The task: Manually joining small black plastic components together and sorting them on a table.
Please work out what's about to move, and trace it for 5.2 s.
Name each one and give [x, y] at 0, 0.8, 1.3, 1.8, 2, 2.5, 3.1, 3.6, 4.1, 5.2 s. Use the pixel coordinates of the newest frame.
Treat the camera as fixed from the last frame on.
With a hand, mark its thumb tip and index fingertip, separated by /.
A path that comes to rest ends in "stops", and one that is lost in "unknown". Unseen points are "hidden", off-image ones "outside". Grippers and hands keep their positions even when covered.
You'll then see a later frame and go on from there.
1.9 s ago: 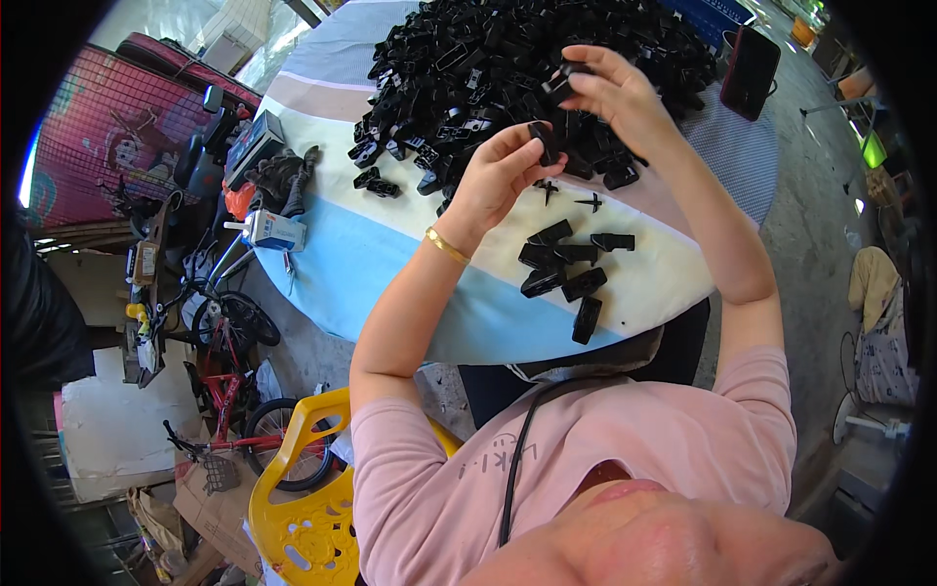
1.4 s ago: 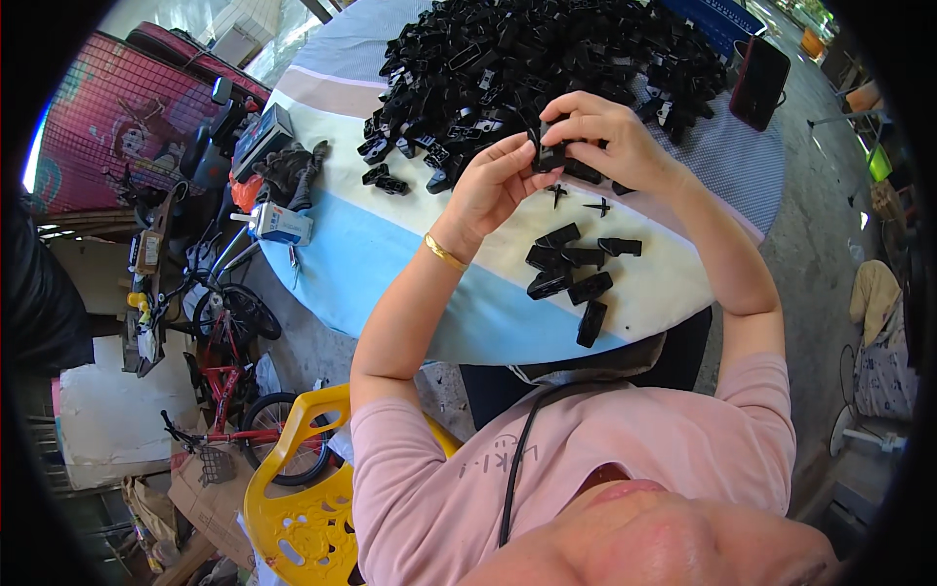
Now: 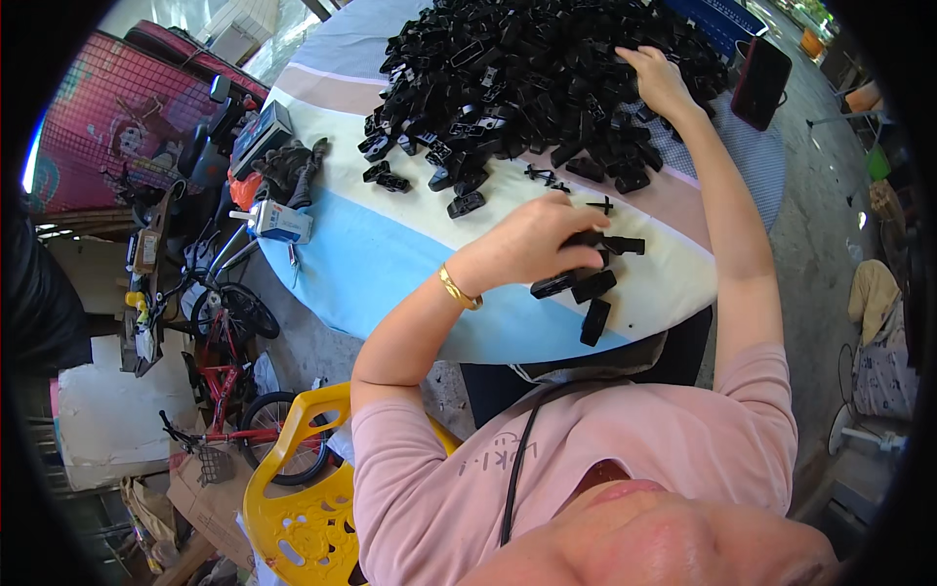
black plastic clip piece: [470, 183] [513, 157] [526, 146] [533, 142] [535, 140] [536, 137] [567, 235] hidden hidden hidden
black plastic clip shell: hidden [543, 147] [551, 145] [550, 146] [552, 144] [550, 141] [572, 237] hidden hidden hidden
black plastic clip piece: [467, 204] [467, 204] [467, 204] [467, 204] [467, 204] [467, 204] [467, 204] [496, 174] [517, 136] [529, 195]
black plastic clip shell: hidden hidden hidden hidden hidden hidden hidden [610, 75] [535, 137] [529, 202]
left hand: [596, 261]/[603, 226] [522, 177]/[515, 155] [526, 164]/[521, 141] [532, 158]/[522, 128] [536, 160]/[525, 124] [542, 156]/[528, 125] [568, 243]/[571, 221] [501, 194]/[495, 176] [525, 155]/[510, 123] [531, 190]/[535, 136]
right hand: [636, 67]/[621, 49] [549, 147]/[531, 136] [555, 158]/[548, 130] [554, 161]/[552, 133] [555, 152]/[558, 131] [554, 164]/[555, 134] [670, 62]/[684, 56] [608, 89]/[617, 69] [553, 144]/[550, 125] [574, 92]/[564, 55]

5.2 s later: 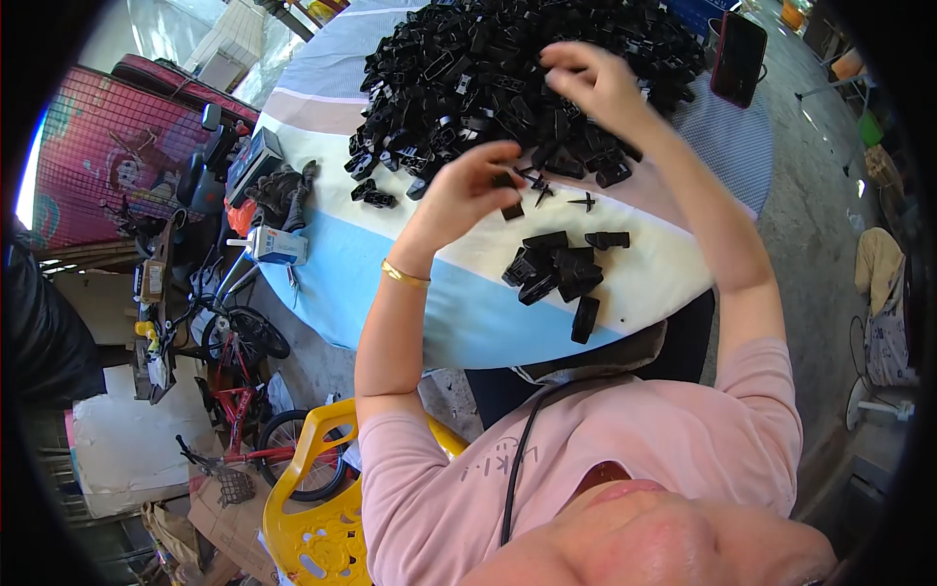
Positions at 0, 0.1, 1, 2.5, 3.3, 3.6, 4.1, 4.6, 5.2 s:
black plastic clip piece: [508, 198] [518, 221] [512, 242] stops
black plastic clip shell: [511, 205] [518, 229] [513, 239] stops
black plastic clip piece: hidden hidden hidden hidden hidden [539, 165] [515, 145] [516, 151] [553, 225]
black plastic clip shell: hidden hidden hidden hidden [588, 90] [555, 125] [533, 142] [529, 150] [559, 228]
left hand: [514, 193]/[514, 140] [524, 216]/[536, 166] [483, 144]/[510, 153] [502, 161]/[506, 146] [566, 181]/[566, 156] [555, 180]/[543, 160] [532, 160]/[503, 130] [524, 159]/[504, 128] [560, 234]/[575, 212]
right hand: [550, 93]/[537, 57] [595, 57]/[588, 32] [540, 165]/[520, 139] [534, 171]/[525, 149] [594, 91]/[591, 76] [564, 125]/[551, 107] [549, 147]/[532, 122] [547, 161]/[527, 138] [597, 54]/[591, 40]

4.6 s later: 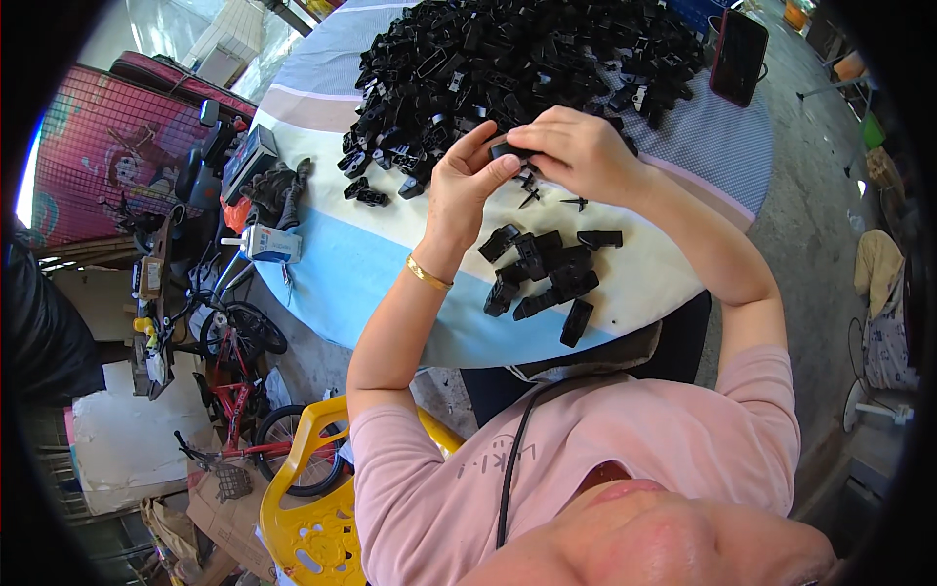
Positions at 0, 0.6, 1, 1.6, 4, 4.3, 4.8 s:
black plastic clip piece: [504, 151] [541, 226] hidden hidden hidden hidden hidden
black plastic clip shell: [517, 149] [547, 229] hidden hidden hidden hidden hidden
black plastic clip piece: [465, 179] [465, 179] [471, 178] [503, 149] [543, 218] hidden hidden
black plastic clip shell: hidden hidden [550, 40] [525, 140] [559, 217] hidden hidden
black plastic clip piece: hidden hidden hidden hidden hidden [406, 156] [461, 141]
black plastic clip shell: hidden hidden hidden hidden hidden [445, 163] [480, 139]
left hand: [512, 159]/[492, 127] [548, 235]/[564, 212] [475, 188]/[476, 164] [509, 161]/[498, 141] [545, 231]/[560, 194] [426, 177]/[428, 158] [449, 149]/[443, 133]
right hand: [535, 160]/[513, 137] [588, 50]/[582, 35] [545, 48]/[544, 23] [524, 138]/[520, 120] unknown

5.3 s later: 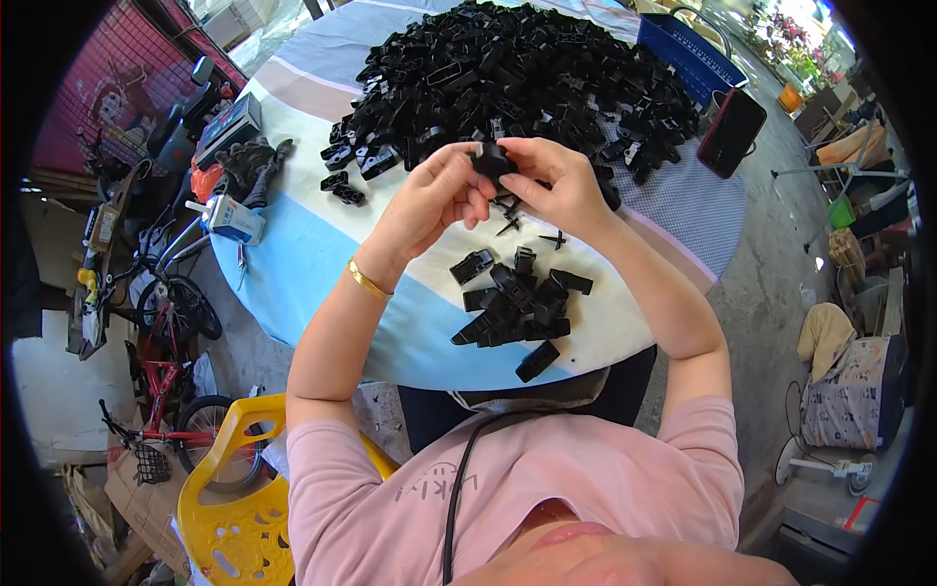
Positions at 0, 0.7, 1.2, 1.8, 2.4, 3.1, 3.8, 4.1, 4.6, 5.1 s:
black plastic clip piece: [485, 161] [465, 167] [477, 257] stops
black plastic clip shell: [498, 163] [486, 174] [486, 259] stops
black plastic clip piece: hidden hidden [428, 202] [451, 167] [447, 167] [481, 156] [481, 152] [479, 152] [468, 151] [473, 164]
black plastic clip shell: hidden hidden hidden [484, 175] [497, 148] [502, 152] [497, 154] [497, 157] [502, 150] [504, 151]
left hand: [472, 159]/[491, 152] [480, 172]/[475, 150] [426, 219]/[419, 193] [442, 159]/[456, 156] [442, 147]/[463, 153] [485, 196]/[490, 174] [478, 168]/[479, 145] [478, 168]/[471, 147] [466, 165]/[458, 140] [470, 165]/[471, 154]
right hand: [507, 185]/[497, 152] [494, 183]/[485, 155] [496, 243]/[494, 228] [499, 190]/[495, 168] [500, 168]/[501, 137] [508, 165]/[500, 134] [505, 172]/[500, 134] [503, 175]/[499, 136] [505, 172]/[509, 134] [517, 168]/[512, 138]

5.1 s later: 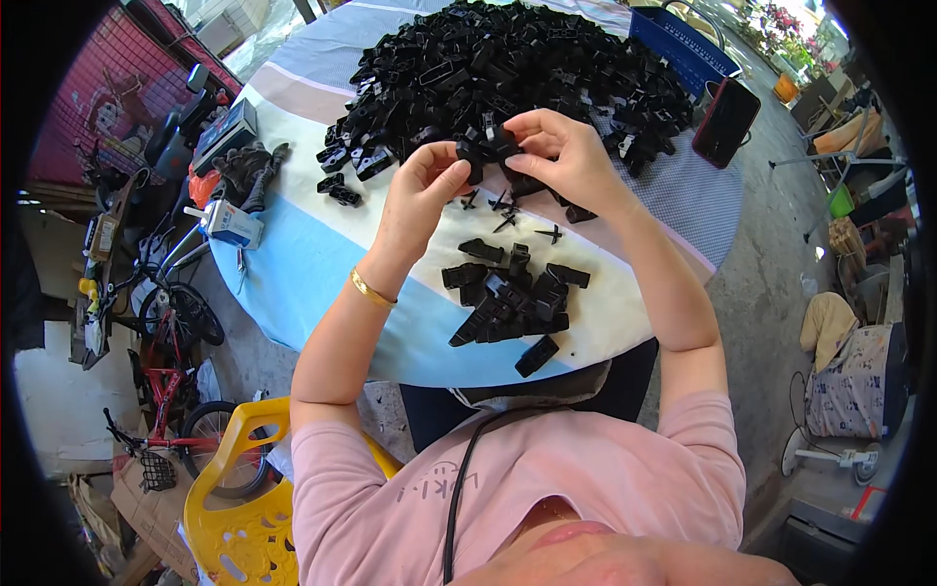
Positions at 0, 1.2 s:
black plastic clip piece: [468, 161] [493, 234]
black plastic clip shell: [499, 148] [494, 240]
left hand: [466, 162]/[466, 152] [491, 255]/[497, 217]
right hand: [512, 164]/[506, 134] [533, 184]/[522, 167]

